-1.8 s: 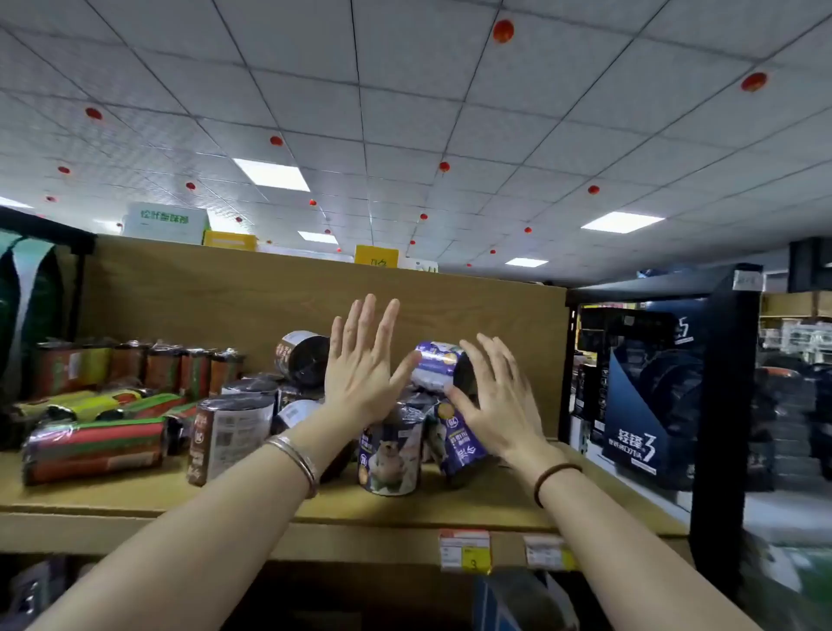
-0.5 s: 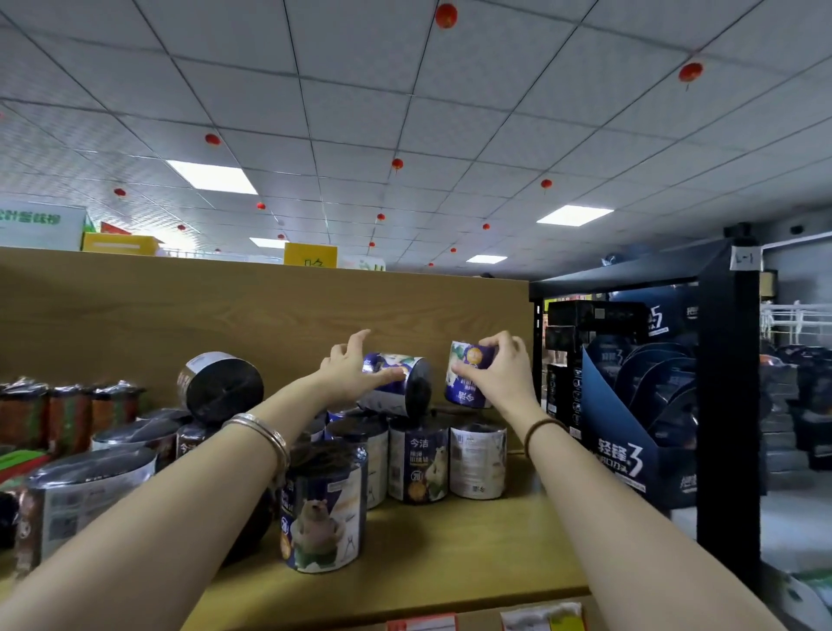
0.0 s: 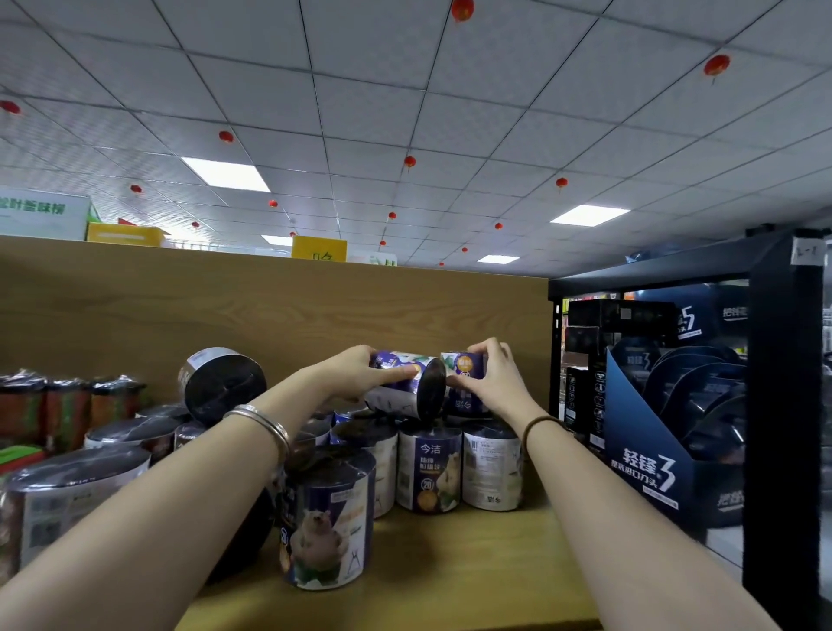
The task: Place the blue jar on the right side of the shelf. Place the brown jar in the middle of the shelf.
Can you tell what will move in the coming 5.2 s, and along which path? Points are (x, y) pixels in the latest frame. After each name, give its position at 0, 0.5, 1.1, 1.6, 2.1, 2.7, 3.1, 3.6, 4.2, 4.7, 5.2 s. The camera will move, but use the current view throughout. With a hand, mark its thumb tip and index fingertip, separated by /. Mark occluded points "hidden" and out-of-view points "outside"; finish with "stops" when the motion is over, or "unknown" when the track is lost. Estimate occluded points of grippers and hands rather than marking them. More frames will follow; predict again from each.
blue jar with gold badge: (465, 381) (467, 384) (467, 383) (486, 378) stops
blue jar with white panel: (406, 385) (406, 368) (417, 383) (410, 383) (416, 383) (414, 383) (414, 381) (417, 382) (434, 381) stops
blue jar with bear picture: (326, 520) (326, 520) (326, 520) (328, 518) (351, 419) (359, 381) (359, 384) (364, 382) (357, 381) stops
brown jar: (222, 385) (222, 385) (222, 385) (222, 385) (222, 385) (222, 385) (222, 385) (222, 385) (222, 385) (222, 388) (263, 357)
left hand: (423, 368)/(384, 382) (422, 367)/(414, 331) (431, 386)/(424, 342) (383, 485)/(392, 457) (370, 407)/(394, 373) (384, 368)/(380, 337) (386, 366)/(369, 350) (393, 368)/(378, 347) (268, 341)/(259, 315) (250, 347)/(223, 365) (281, 347)/(279, 324)
right hand: (448, 377)/(470, 353) (470, 390)/(477, 353) (467, 382)/(480, 337) (405, 397)/(411, 344) (412, 399)/(410, 343) (413, 391)/(412, 345) (417, 388)/(414, 343) (424, 390)/(419, 346) (337, 377)/(343, 330) (345, 388)/(343, 337) (346, 388)/(345, 340)

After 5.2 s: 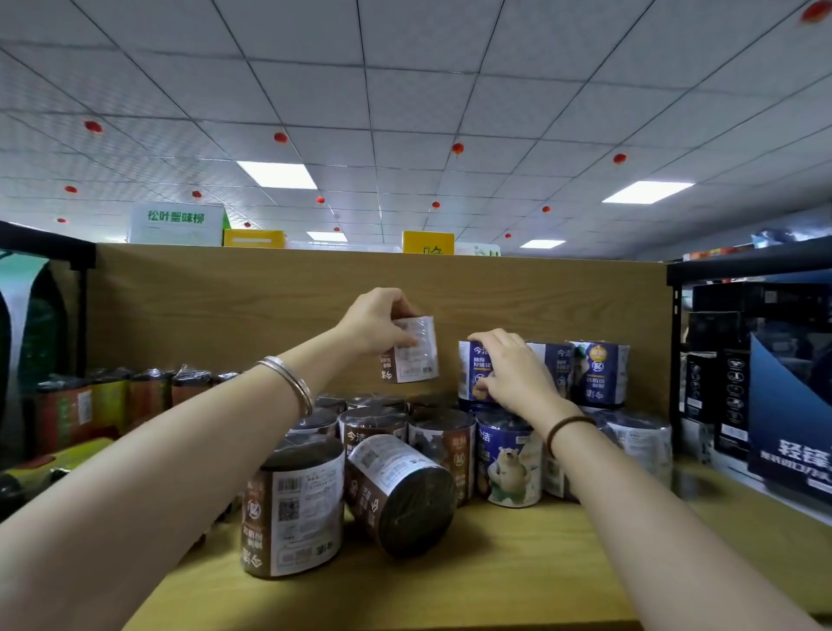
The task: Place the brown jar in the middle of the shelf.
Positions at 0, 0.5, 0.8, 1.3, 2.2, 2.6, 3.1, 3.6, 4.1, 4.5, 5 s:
brown jar: (410, 350) (433, 373) (432, 371) (440, 368) stops
brown jar: (399, 494) (399, 494) (399, 494) (399, 494) (402, 484) (383, 405) (375, 353) (374, 371) stops
brown jar: (294, 507) (294, 507) (294, 507) (294, 507) (280, 505) (277, 503) (280, 501) (280, 499) (283, 451) (310, 365) (314, 374)
left hand: (418, 340)/(413, 318) (446, 364)/(440, 341) (433, 369)/(438, 328) (341, 413)/(352, 397) (308, 481)/(320, 429) (311, 482)/(326, 427) (306, 483)/(325, 428) (305, 485)/(326, 428) (308, 430)/(323, 388) (329, 343)/(328, 317) (337, 356)/(333, 333)
right hand: (475, 378)/(470, 332) (490, 373)/(471, 329) (477, 374)/(471, 328) (370, 409)/(369, 378) (371, 491)/(365, 426) (358, 414)/(360, 363) (350, 352)/(366, 314) (360, 370)/(369, 333) (361, 374)/(368, 332) (367, 371)/(371, 332) (364, 370)/(370, 325)

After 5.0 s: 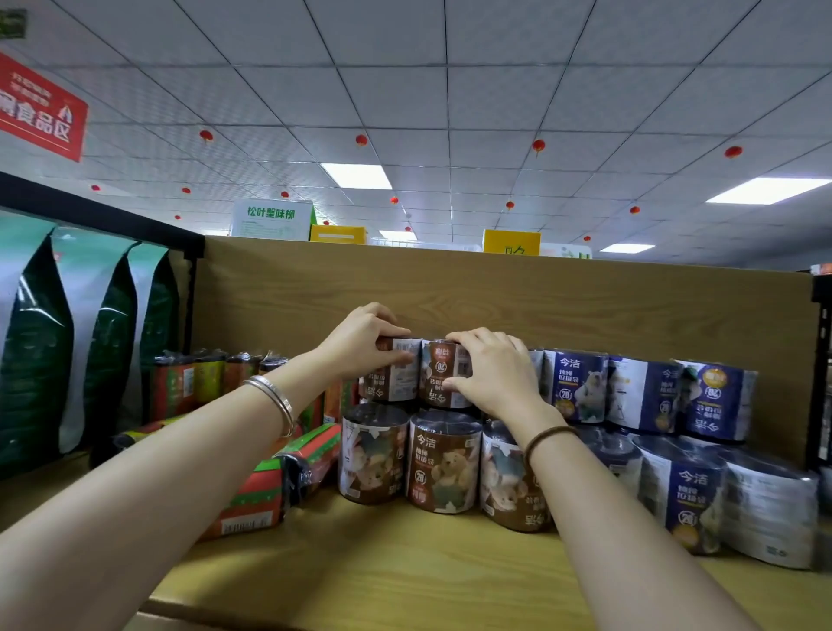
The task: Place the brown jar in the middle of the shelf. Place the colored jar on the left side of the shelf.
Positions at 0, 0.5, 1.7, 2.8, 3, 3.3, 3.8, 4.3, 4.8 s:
brown jar: (447, 373) (440, 375) (426, 371) stops
orange, red and green roll: (244, 502) (244, 502) (259, 473) (392, 470) (375, 469) (341, 456) (325, 440) stops
yellow, red and green roll: (252, 440) (252, 440) (205, 427) (313, 420) (321, 420) (324, 419) (289, 415) (289, 415) hidden
yellow, red and green roll: (309, 461) (309, 461) (309, 461) (309, 461) (309, 461) (309, 461) (309, 461) (305, 448) (319, 413)
left hand: (413, 354)/(409, 331) (321, 383)/(315, 311) (228, 421)/(245, 388) (315, 369)/(317, 360) (334, 361)/(331, 371) (322, 403)/(342, 359) (253, 406)/(277, 364) (252, 445)/(278, 413) (283, 391)/(294, 366)
right hand: (439, 371)/(447, 325) (414, 369)/(426, 320) (195, 515)/(204, 427) (354, 452)/(374, 404) (338, 451)/(357, 402) (304, 438)/(326, 387) (299, 424)/(320, 379) (273, 416)/(293, 360) (285, 414)/(301, 364)

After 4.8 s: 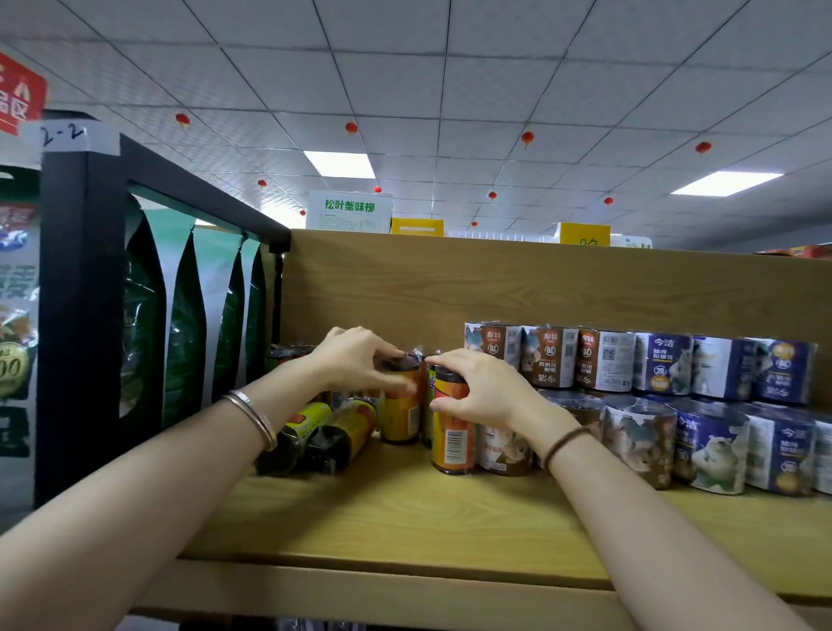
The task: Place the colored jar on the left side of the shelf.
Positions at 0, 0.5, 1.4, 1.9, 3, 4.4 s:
yellow, red and green roll: (341, 436) (341, 436) (352, 404) (366, 396) stops
yellow, red and green roll: (293, 438) (293, 438) (293, 438) (293, 438) (291, 434) (322, 396)
left hand: (415, 379)/(406, 356) (414, 392)/(417, 345) (372, 392)/(371, 380) (374, 397)/(372, 348) (326, 457)/(332, 403) (355, 420)/(340, 349)
right hand: (429, 400)/(426, 353) (424, 396)/(427, 343) (400, 389)/(394, 347) (403, 385)/(393, 344) (393, 397)/(376, 350) (382, 373)/(375, 326)

